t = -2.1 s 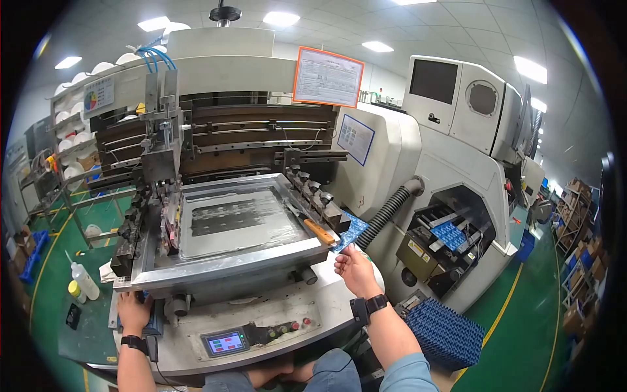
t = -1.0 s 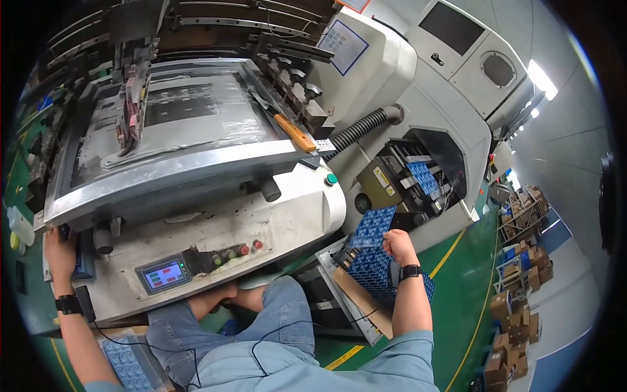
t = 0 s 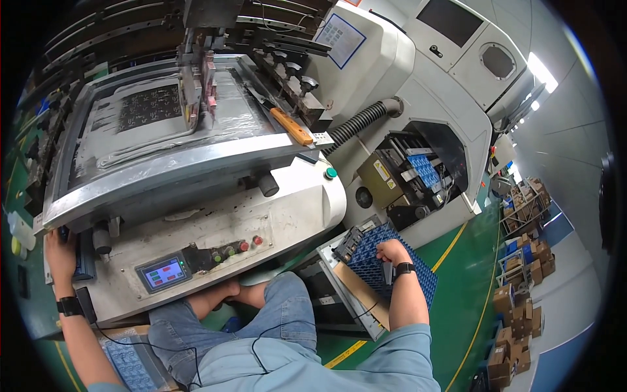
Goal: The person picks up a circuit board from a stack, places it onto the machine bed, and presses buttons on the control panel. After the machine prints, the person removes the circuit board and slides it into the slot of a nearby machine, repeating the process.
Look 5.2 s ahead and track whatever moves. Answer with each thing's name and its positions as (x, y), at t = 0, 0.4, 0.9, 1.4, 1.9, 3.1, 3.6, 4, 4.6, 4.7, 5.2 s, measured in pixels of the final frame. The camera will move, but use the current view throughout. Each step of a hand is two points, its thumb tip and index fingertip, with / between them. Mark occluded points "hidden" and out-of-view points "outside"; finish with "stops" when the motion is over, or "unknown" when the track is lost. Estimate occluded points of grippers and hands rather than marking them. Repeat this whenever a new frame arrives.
blue circuit board: hidden hidden hidden hidden hidden hidden (172, 152) (172, 152) (172, 152) (172, 152) (187, 145)
blue circuit board: hidden hidden hidden hidden (79, 244) (71, 229) (87, 239) (72, 215) stops
left hand: (67, 235)/(55, 221) (67, 234)/(56, 220) (67, 234)/(54, 219) (89, 234)/(69, 211) (77, 233)/(59, 220) (84, 240)/(79, 237) (91, 245)/(86, 241) stops
right hand: (377, 246)/(379, 253) (376, 247)/(378, 254) (332, 249)/(336, 251) (263, 295)/(263, 292) (267, 294)/(269, 292) (251, 286)/(253, 282) (237, 284)/(239, 277) (209, 200)/(212, 196) (220, 145)/(226, 143) (220, 144)/(225, 143) (233, 136)/(234, 137)

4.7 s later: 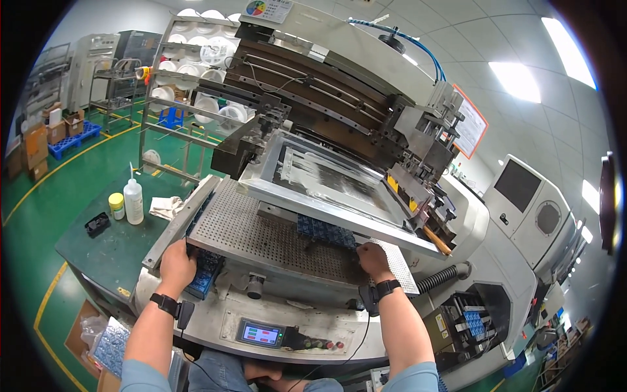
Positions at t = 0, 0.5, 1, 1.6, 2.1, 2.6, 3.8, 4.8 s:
blue circuit board: (326, 232) (336, 235) (398, 278) (402, 281) stops
blue circuit board: (199, 215) (200, 213) (184, 211) (165, 196) (321, 229) (330, 236) stops
left hand: (193, 251)/(191, 247) (193, 254)/(191, 247) (178, 239)/(176, 230) (140, 216)/(126, 191) (295, 220)/(293, 214) (308, 223)/(301, 212) (302, 234)/(298, 228) (301, 233)/(298, 229)
right hand: (358, 248)/(360, 249) (370, 246)/(368, 247) (426, 292)/(424, 295) (436, 286)/(434, 286) (357, 260)/(362, 246) (352, 257)/(355, 247) stops

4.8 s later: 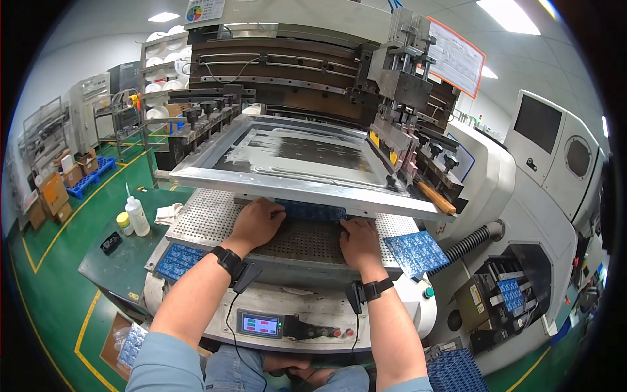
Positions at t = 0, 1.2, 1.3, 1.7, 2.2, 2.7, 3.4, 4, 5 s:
blue circuit board: (416, 254) (416, 254) (416, 254) (416, 254) (416, 254) (416, 254) (416, 254) (416, 254) (475, 238)
left hand: (282, 214)/(280, 210) (300, 236)/(291, 215) (298, 237)/(289, 215) (186, 240)/(180, 230) (200, 251)/(188, 229) (209, 255)/(199, 237) (199, 250)/(195, 234) (189, 220)/(184, 204) (189, 220)/(182, 206)
right hand: (345, 233)/(344, 222) (347, 232)/(348, 221) (348, 232)/(349, 221) (352, 231)/(355, 220) (351, 231)/(354, 220) (324, 327)/(319, 322) (421, 294)/(429, 294) (441, 272)/(437, 274) (483, 259)/(480, 265)

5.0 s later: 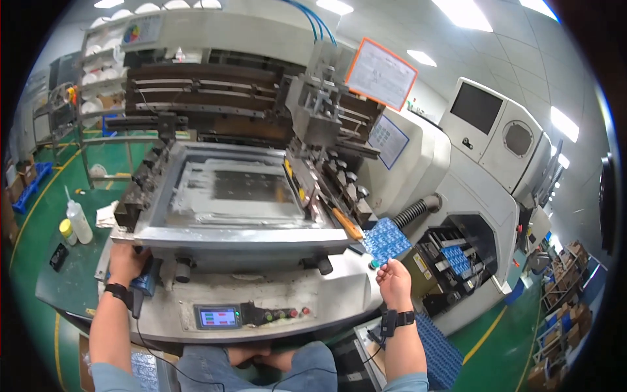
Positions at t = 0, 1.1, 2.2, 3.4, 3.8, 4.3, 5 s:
blue circuit board: (386, 241) (402, 319) (396, 324) hidden hidden hidden hidden
blue circuit board: (145, 276) (145, 276) (145, 276) (145, 276) (140, 270) (131, 261) (129, 258)
right hand: (393, 259)/(390, 263) (409, 320)/(409, 326) (403, 325)/(403, 330) (282, 361)/(286, 364) (288, 361)/(291, 363) (289, 358)/(292, 361) (289, 314)/(292, 312)

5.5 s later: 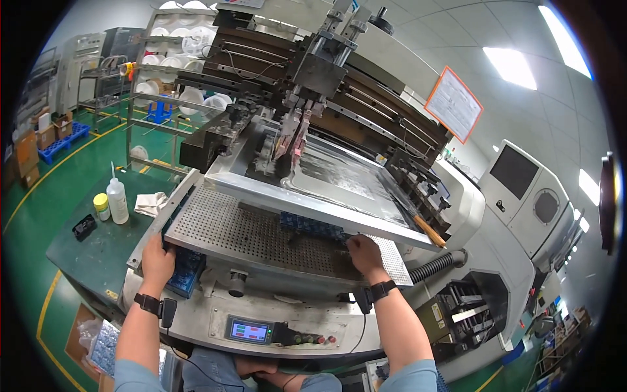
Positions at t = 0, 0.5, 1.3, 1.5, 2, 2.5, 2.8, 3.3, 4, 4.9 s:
blue circuit board: (313, 227) (315, 225) (388, 272) (387, 271) (399, 266) (397, 271) stops
blue circuit board: (176, 214) (177, 216) (131, 199) (141, 189) (277, 220) (314, 225) (312, 224) (314, 227) stops
left hand: (168, 246)/(165, 238) (174, 246)/(171, 241) (129, 218)/(129, 215) (119, 206)/(123, 206) (238, 209)/(230, 186) (295, 208)/(293, 197) (282, 222)/(275, 218) (282, 223)/(280, 219) (281, 222)/(279, 218) (287, 229)/(293, 227)
right hand: (349, 241)/(350, 242) (352, 237)/(355, 244) (420, 287)/(420, 290) (418, 281)/(418, 285) (389, 270)/(392, 262) (338, 247)/(343, 238) stops

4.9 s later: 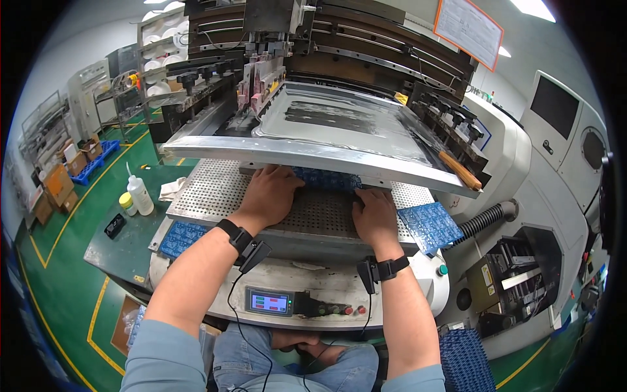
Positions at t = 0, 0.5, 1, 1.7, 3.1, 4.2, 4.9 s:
blue circuit board: (430, 226) (430, 226) (430, 226) (430, 226) (519, 224) (546, 260) (558, 256)
left hand: (292, 187)/(300, 184) (281, 195)/(285, 190) (188, 244)/(185, 237) (202, 217)/(197, 200) (179, 202)/(175, 185) (176, 207)/(172, 184) (184, 196)/(181, 178)
right hand: (359, 203)/(361, 191) (355, 220)/(354, 213) (421, 279)/(429, 270) (433, 274)/(446, 269) (526, 253)/(522, 255) (546, 280)/(543, 279) (410, 323)/(401, 321)

